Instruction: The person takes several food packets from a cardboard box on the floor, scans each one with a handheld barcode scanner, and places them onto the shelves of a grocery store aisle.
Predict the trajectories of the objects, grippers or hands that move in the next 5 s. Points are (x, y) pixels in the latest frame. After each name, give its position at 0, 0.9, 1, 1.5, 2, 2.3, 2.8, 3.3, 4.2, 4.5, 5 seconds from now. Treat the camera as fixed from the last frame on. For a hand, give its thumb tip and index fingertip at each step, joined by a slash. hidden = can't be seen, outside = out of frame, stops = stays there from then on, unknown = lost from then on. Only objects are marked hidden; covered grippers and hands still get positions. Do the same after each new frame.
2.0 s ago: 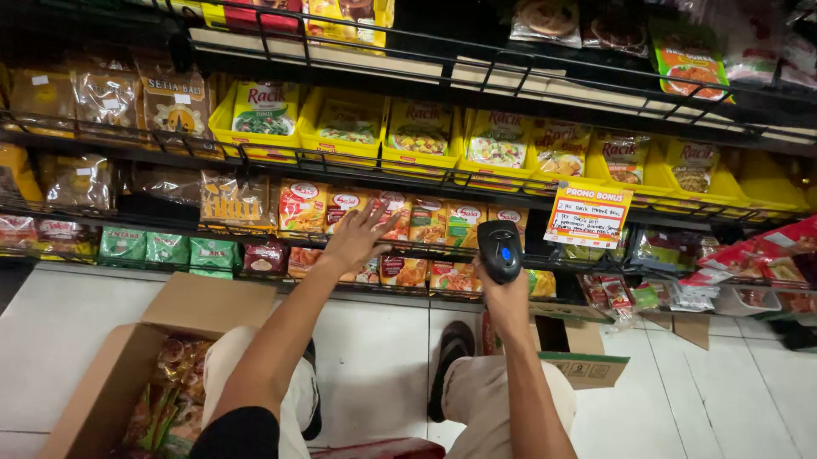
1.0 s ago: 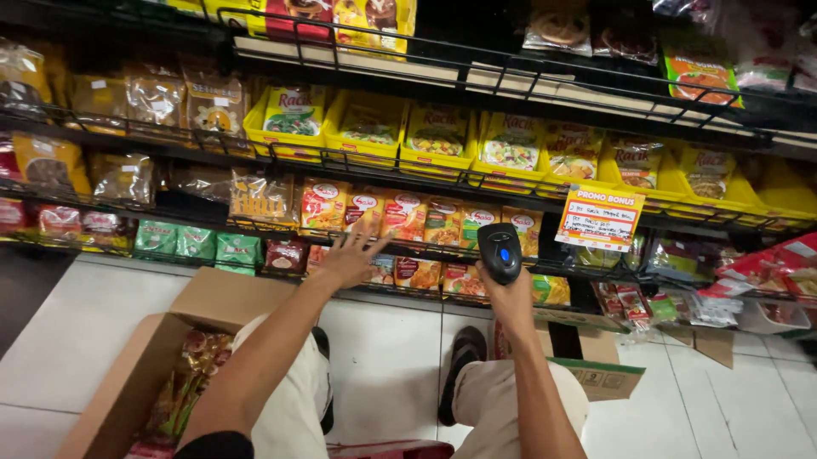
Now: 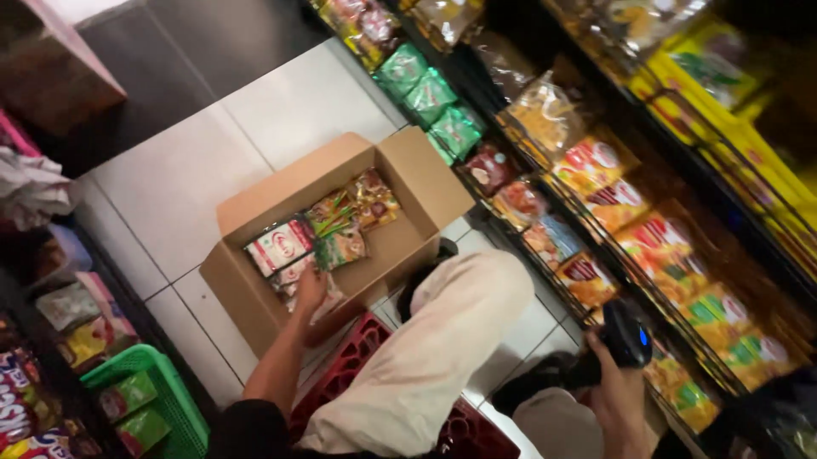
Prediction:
black handheld barcode scanner: (625, 334) (547, 341) (543, 338) (545, 337) (566, 310) (627, 310) (698, 335) (592, 322) (605, 313) (605, 313) (598, 314)
yellow Sasa seasoning packet: hidden hidden hidden (361, 226) (401, 185) (580, 203) (624, 273) (632, 262) (616, 212) (619, 219) (614, 220)
left hand: (326, 269)/(319, 264) (360, 239)/(360, 249) (357, 236)/(358, 247) (350, 228)/(351, 227) (365, 183)/(378, 173) (541, 166)/(572, 165) (588, 235)/(601, 245) (610, 272)/(618, 270) (592, 270)/(615, 228) (604, 274)/(620, 228) (587, 273)/(611, 230)
right hand: (593, 339)/(597, 331) (524, 356)/(525, 344) (519, 357)/(524, 340) (523, 350)/(533, 330) (541, 315)/(540, 310) (601, 306)/(602, 288) (656, 320)/(676, 314) (615, 328)/(621, 304) (585, 324)/(593, 320) (585, 325)/(593, 323) (579, 323)/(584, 325)

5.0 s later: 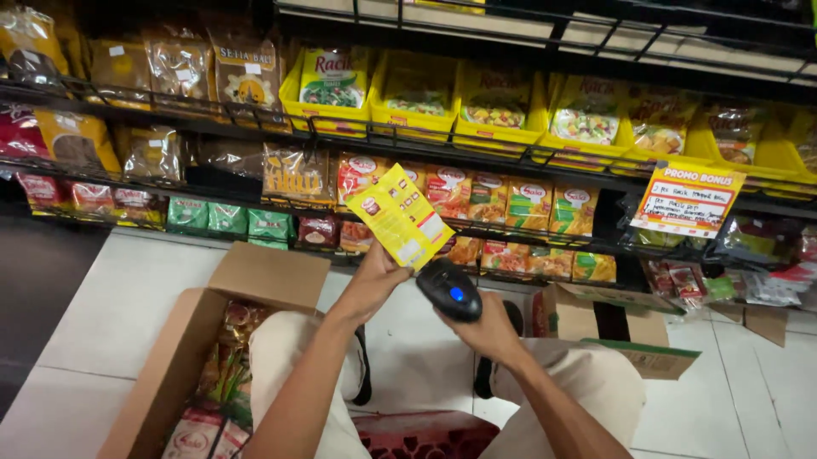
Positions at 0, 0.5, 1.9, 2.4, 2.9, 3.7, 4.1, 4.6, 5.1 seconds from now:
black handheld barcode scanner: (449, 291) (498, 258) (530, 241) (530, 249) (528, 252) (526, 257) (525, 258) (521, 259) (518, 256)
yellow Sasa seasoning packet: (398, 217) (451, 295) (392, 181) (405, 190) stops
left hand: (413, 271)/(405, 224) (435, 276)/(455, 300) (388, 188)/(369, 170) (385, 218)/(383, 199) (374, 231)/(386, 203) (422, 232)/(422, 199) (425, 217)/(426, 182) (430, 214)/(429, 180) (393, 201)/(384, 179)
right hand: (441, 311)/(448, 306) (475, 278)/(476, 253) (500, 253)/(504, 249) (502, 258)/(507, 251) (500, 263)/(504, 255) (499, 269)/(502, 263) (497, 272)/(501, 269) stops

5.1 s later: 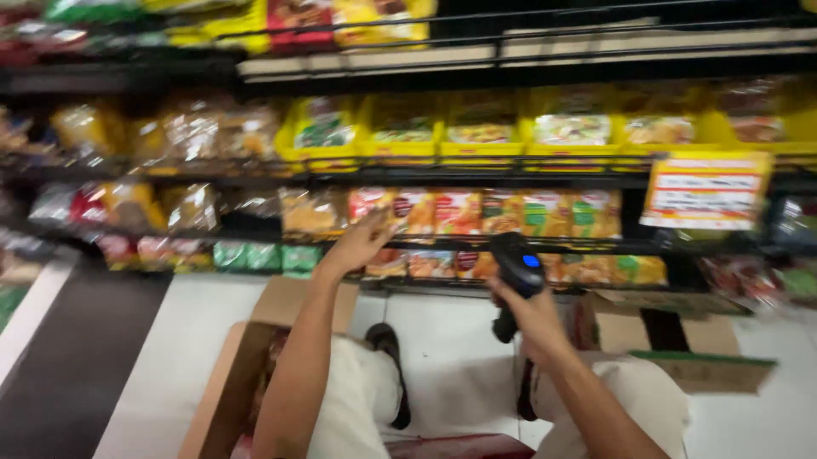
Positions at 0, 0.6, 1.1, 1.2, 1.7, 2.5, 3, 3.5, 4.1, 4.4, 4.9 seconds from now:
black handheld barcode scanner: (516, 266) (548, 248) (532, 275) (535, 279) (522, 299) (477, 307) (467, 291) (475, 288) (484, 294) (418, 382) (461, 311)
yellow Sasa seasoning packet: hidden hidden (286, 381) (286, 381) (286, 381) (271, 385) (274, 308) (410, 325) (445, 287) (414, 320) (382, 313)
left hand: (393, 228)/(385, 208) (303, 447)/(289, 446) (293, 442)/(274, 439) (301, 430)/(283, 423) (315, 406)/(298, 394) (272, 407)/(273, 399) (229, 337)/(257, 319) (392, 316)/(393, 302) (380, 307)/(408, 306) (385, 301)/(417, 307) (362, 298)/(379, 287)
right hand: (494, 285)/(499, 283) (530, 274)/(531, 283) (528, 309)/(532, 316) (523, 304)/(528, 311) (510, 321)/(512, 320) (465, 330)/(467, 321) (448, 316)/(447, 303) (454, 307)/(460, 283) (484, 307)/(488, 291) (436, 360)/(423, 349) (437, 332)/(440, 323)

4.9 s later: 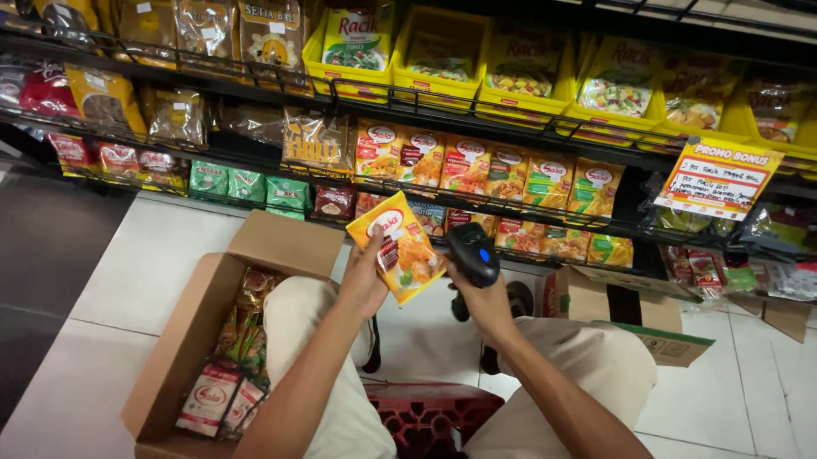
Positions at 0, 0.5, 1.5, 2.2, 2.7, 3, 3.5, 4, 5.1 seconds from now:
black handheld barcode scanner: (472, 255) (464, 268) (428, 294) (431, 292) (483, 253) (485, 256) (480, 262) (549, 238) (494, 264)
yellow Sasa seasoning packet: (396, 246) (422, 237) (367, 214) (370, 213) (419, 287) (423, 307) (441, 286) (401, 171) (421, 162)
left hand: (378, 229)/(393, 220) (384, 237)/(401, 234) (340, 212)/(351, 193) (342, 212)/(355, 192) (409, 251)/(433, 266) (441, 280)/(463, 295) (443, 277)/(439, 274) (402, 144)/(384, 134) (420, 187)/(425, 152)
right hand: (447, 272)/(449, 264) (467, 267)/(470, 251) (417, 319)/(422, 306) (421, 314)/(428, 303) (460, 269)/(464, 258) (462, 277)/(466, 266) (485, 281)/(486, 249) (528, 250)/(536, 245) (502, 284)/(502, 254)

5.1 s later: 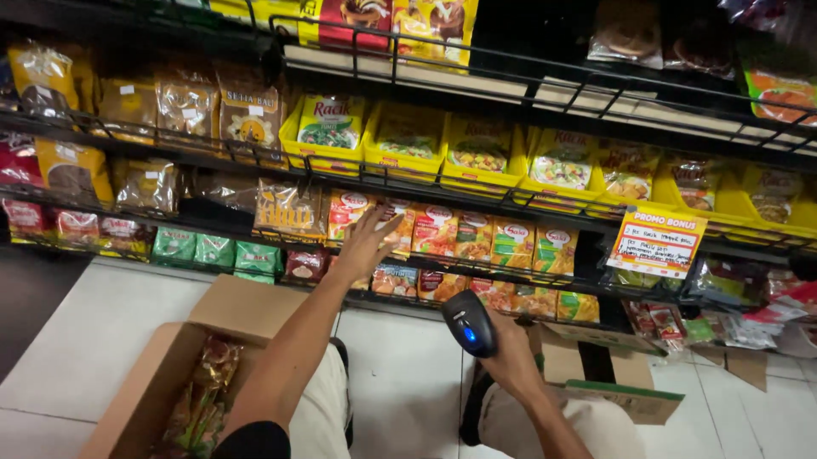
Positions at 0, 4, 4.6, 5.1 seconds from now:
gold and brown foil sachets: (221, 356) (221, 356) (226, 377) (258, 382)
left hand: (396, 250)/(401, 218) (234, 386)/(248, 391) (233, 387)/(240, 392) (268, 425)/(261, 427)

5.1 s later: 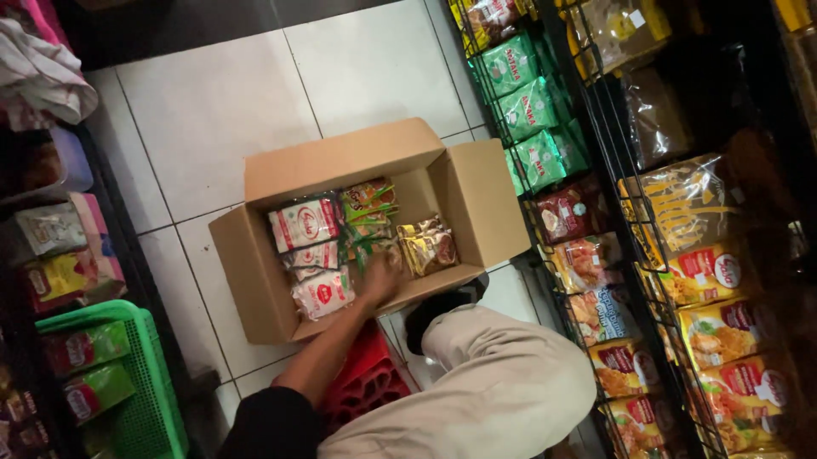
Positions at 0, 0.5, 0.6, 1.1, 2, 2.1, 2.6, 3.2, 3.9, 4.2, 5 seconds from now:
black handheld barcode scanner: hidden (516, 430) (512, 426) (586, 417) outside outside outside outside outside outside outside
green seasoning packet: (370, 252) (369, 255) (371, 254) (437, 249) outside outside outside outside outside outside outside
left hand: (394, 263)/(387, 256) (374, 263)/(360, 255) (376, 261)/(367, 249) (413, 229)/(413, 221) (685, 405)/(685, 365) (677, 397)/(666, 349) (674, 391)/(670, 386) (700, 343)/(701, 344) (698, 344)/(702, 345) (702, 346)/(703, 348) (616, 424)/(610, 438)

